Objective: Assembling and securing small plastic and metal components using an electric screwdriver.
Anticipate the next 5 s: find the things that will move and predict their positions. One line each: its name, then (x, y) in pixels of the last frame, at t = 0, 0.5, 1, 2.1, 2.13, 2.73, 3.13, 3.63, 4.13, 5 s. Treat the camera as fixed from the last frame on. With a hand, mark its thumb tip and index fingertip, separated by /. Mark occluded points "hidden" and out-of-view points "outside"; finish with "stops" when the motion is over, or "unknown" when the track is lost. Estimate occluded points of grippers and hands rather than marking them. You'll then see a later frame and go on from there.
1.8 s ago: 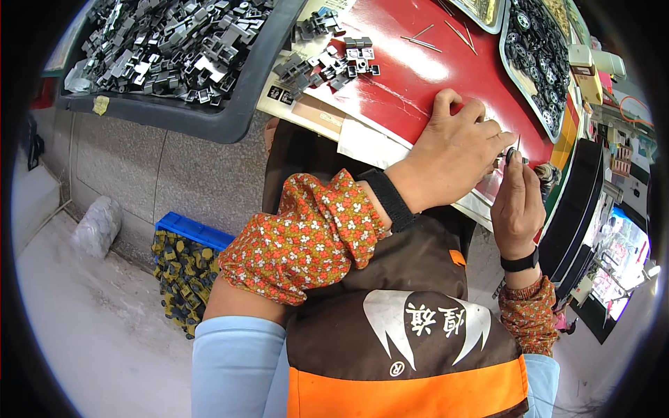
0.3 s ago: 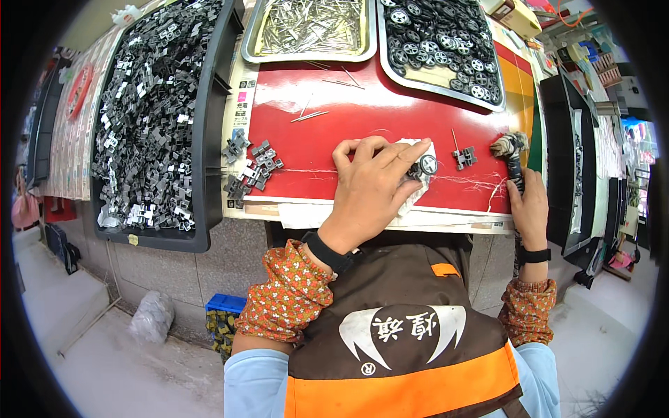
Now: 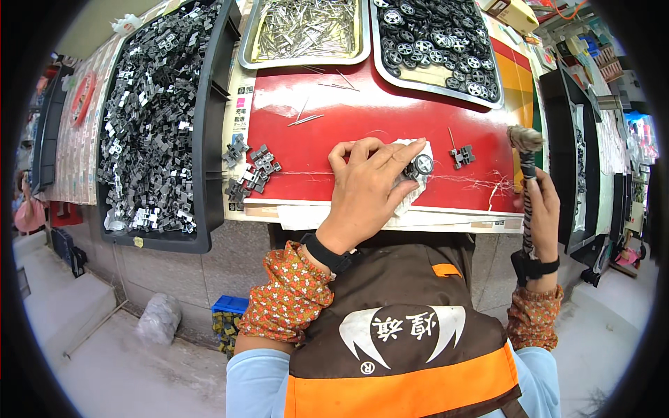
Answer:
cloth-wrapped hammer: (529, 173) (496, 185) (468, 185) (514, 168) (520, 169) (518, 177) (527, 188) stops
gray toy chassis with wheels: (416, 167) (416, 168) (410, 171) (411, 166) (409, 163) (402, 186) (415, 200) (412, 208) (412, 213) (411, 169)
left hand: (412, 185)/(424, 142) (412, 184)/(423, 141) (413, 185)/(424, 142) (410, 184)/(415, 136) (410, 184)/(411, 133) (396, 194)/(400, 148) (409, 211)/(401, 153) (409, 226)/(400, 162) (411, 237)/(402, 169) (412, 189)/(418, 151)
right hand: (530, 180)/(526, 168) (486, 202)/(492, 155) (477, 202)/(478, 159) (503, 180)/(513, 142) (511, 179)/(521, 142) (515, 188)/(523, 160) (433, 229)/(444, 196) (432, 223)/(438, 213) (429, 225)/(434, 217) (424, 166)/(422, 170)

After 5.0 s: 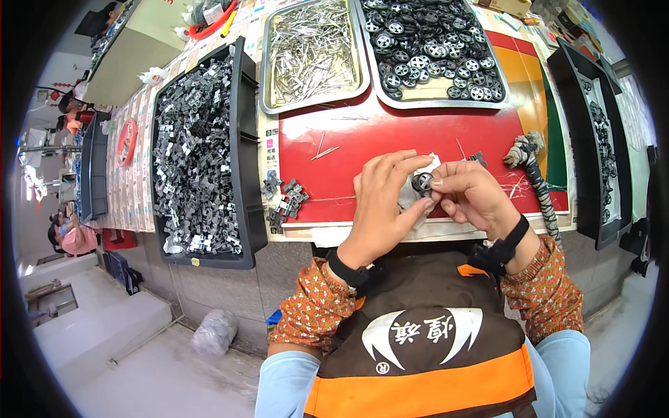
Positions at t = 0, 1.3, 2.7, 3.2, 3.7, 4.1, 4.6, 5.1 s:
cloth-wrapped hammer: (539, 185) (483, 192) (522, 159) (545, 179) stops
gray toy chassis with wheels: (423, 184) (424, 182) (416, 184) (429, 220) (434, 234) (429, 240) stops
left hand: (427, 202)/(425, 167) (418, 194)/(421, 175) (406, 195)/(421, 172) (402, 217)/(431, 199) (402, 241)/(433, 217) (423, 261)/(424, 216) (422, 264)/(423, 228) (424, 266)/(421, 226)
right hand: (435, 179)/(435, 183) (484, 206)/(479, 161) (521, 170)/(524, 132) (514, 192)/(519, 165) (440, 254)/(448, 224) (443, 254)/(449, 230) (442, 254)/(444, 229) (442, 254)/(442, 228)

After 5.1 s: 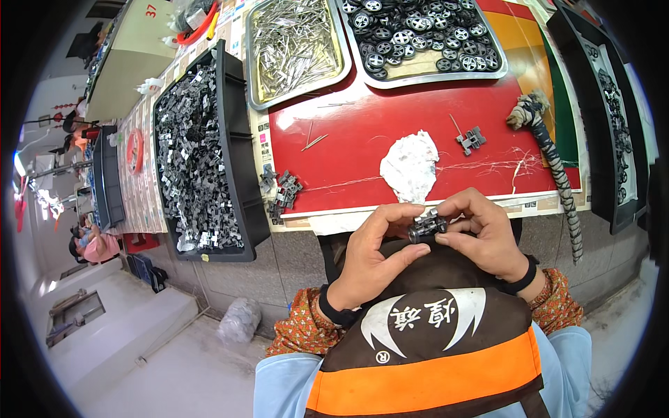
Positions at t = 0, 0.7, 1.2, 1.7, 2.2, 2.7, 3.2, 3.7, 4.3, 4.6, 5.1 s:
gray toy chassis with wheels: (426, 227) (425, 221) (433, 217) (640, 159) hidden hidden hidden hidden hidden hidden hidden
gray plastic chassis block: (471, 140) (471, 140) (471, 140) (471, 140) (472, 140) (473, 141) (463, 157) (428, 195) (404, 206) (409, 211) (415, 220)
thin metal axle pin: (456, 124) (456, 124) (456, 124) (456, 124) (465, 136) (475, 151) (486, 168) (444, 206) (423, 213) (425, 211) (430, 218)
left hand: (422, 252)/(417, 210) (415, 243)/(409, 204) (417, 241)/(410, 203) (403, 222)/(404, 197) (429, 192)/(437, 177) (467, 156)/(474, 122) (463, 165)/(465, 141) (430, 211)/(435, 174) (397, 214)/(406, 188) (391, 218)/(411, 186) (397, 218)/(417, 192)
right hand: (441, 239)/(440, 212) (441, 236)/(443, 217) (451, 233)/(457, 207) (633, 146)/(638, 132) (457, 121)/(459, 118) (511, 124)/(515, 128) (494, 179)/(490, 171) (451, 214)/(453, 206) (437, 224)/(441, 216) (439, 219)/(442, 212) (439, 226)/(443, 219)

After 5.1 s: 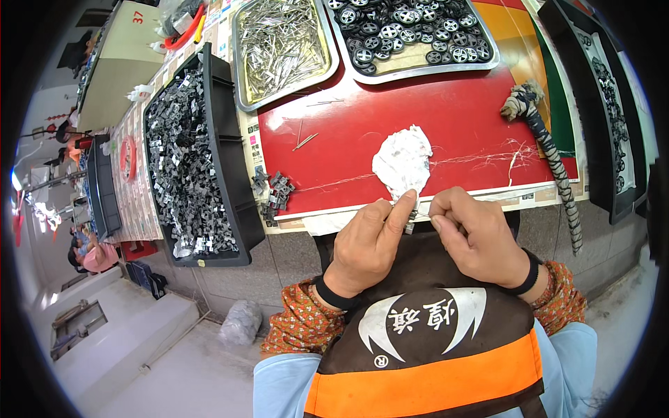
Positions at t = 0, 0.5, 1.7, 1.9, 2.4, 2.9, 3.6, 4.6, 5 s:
gray plastic chassis block: (410, 217) (408, 206) (410, 206) (408, 207) (404, 205) (384, 193) (348, 173) (336, 184) (328, 184)
thin metal axle pin: (424, 215) (426, 207) (415, 216) (413, 217) (407, 213) (390, 203) (356, 178) (344, 190) (336, 188)
left hand: (392, 216)/(410, 189) (411, 222)/(407, 173) (411, 222)/(404, 191) (410, 222)/(404, 191) (405, 220)/(399, 192) (386, 206)/(378, 173) (356, 185)/(341, 156) (342, 194)/(330, 168) (335, 192)/(323, 167)
right hand: (434, 222)/(438, 215) (438, 213)/(439, 204) (424, 217)/(426, 219) (422, 214)/(423, 220) (416, 213)/(420, 219) (406, 200)/(410, 202) (437, 45)/(431, 40) (416, 96)/(415, 90) (400, 126)/(392, 122)

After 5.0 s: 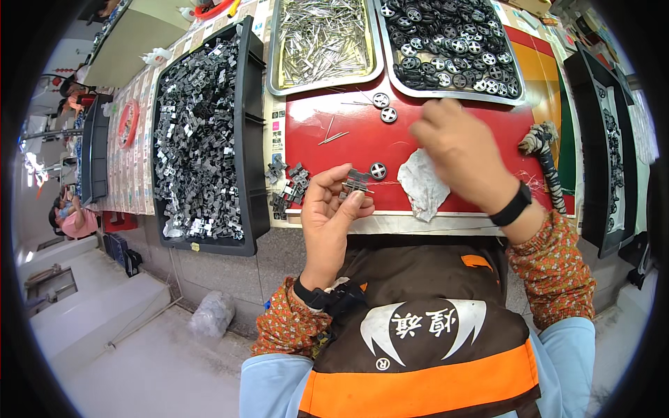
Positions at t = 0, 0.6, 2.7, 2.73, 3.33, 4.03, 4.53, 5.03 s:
gray plastic chassis block: (355, 184) (373, 186) (410, 169) (410, 169) (410, 169) (417, 175) (431, 172) (438, 167)
thin metal axle pin: (361, 189) (379, 193) hidden hidden hidden hidden hidden hidden
black and silver toy wheel: (378, 170) (427, 175) (425, 172) (425, 172) (424, 171) (430, 172) hidden hidden
black and silver toy wheel: (433, 134) (433, 134) (433, 134) (433, 134) (433, 134) (433, 134) (437, 136) (442, 156)
left hand: (358, 193)/(348, 166) (375, 197)/(365, 169) (411, 176)/(408, 154) (411, 176)/(409, 154) (411, 176)/(413, 156) (422, 176)/(425, 161) (433, 177)/(433, 162) (436, 174)/(434, 160)
right hand: (432, 141)/(425, 135) (428, 165)/(424, 159) (452, 201)/(455, 196) (451, 201)/(455, 196) (451, 200)/(455, 197) (451, 199)/(454, 192) (449, 135)/(448, 129) (455, 159)/(456, 148)

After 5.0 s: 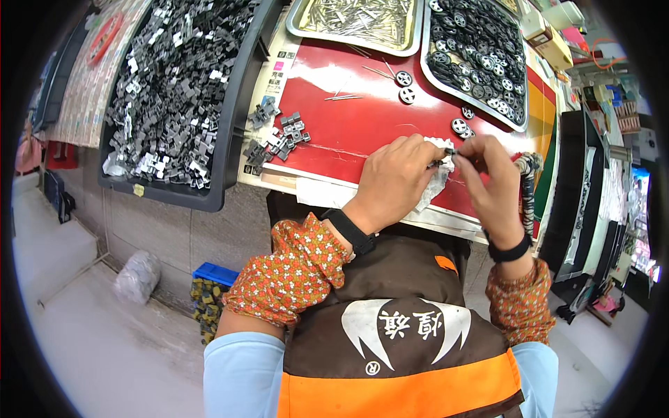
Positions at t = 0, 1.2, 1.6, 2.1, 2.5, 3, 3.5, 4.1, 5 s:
cloth-wrapped hammer: (529, 194) (529, 194) (529, 194) (529, 194) (529, 194) (528, 198) (534, 201) (492, 196) (502, 209)
black and silver toy wheel: (451, 152) (453, 156) (454, 156) (451, 157) (448, 158) (444, 164) stops
right hand: (458, 158)/(464, 149) (459, 168)/(460, 157) (462, 170)/(463, 158) (460, 168)/(456, 159) (456, 173)/(452, 159) (527, 210)/(541, 193) (527, 223)/(536, 196) (494, 221)/(504, 179) (491, 219)/(504, 182)

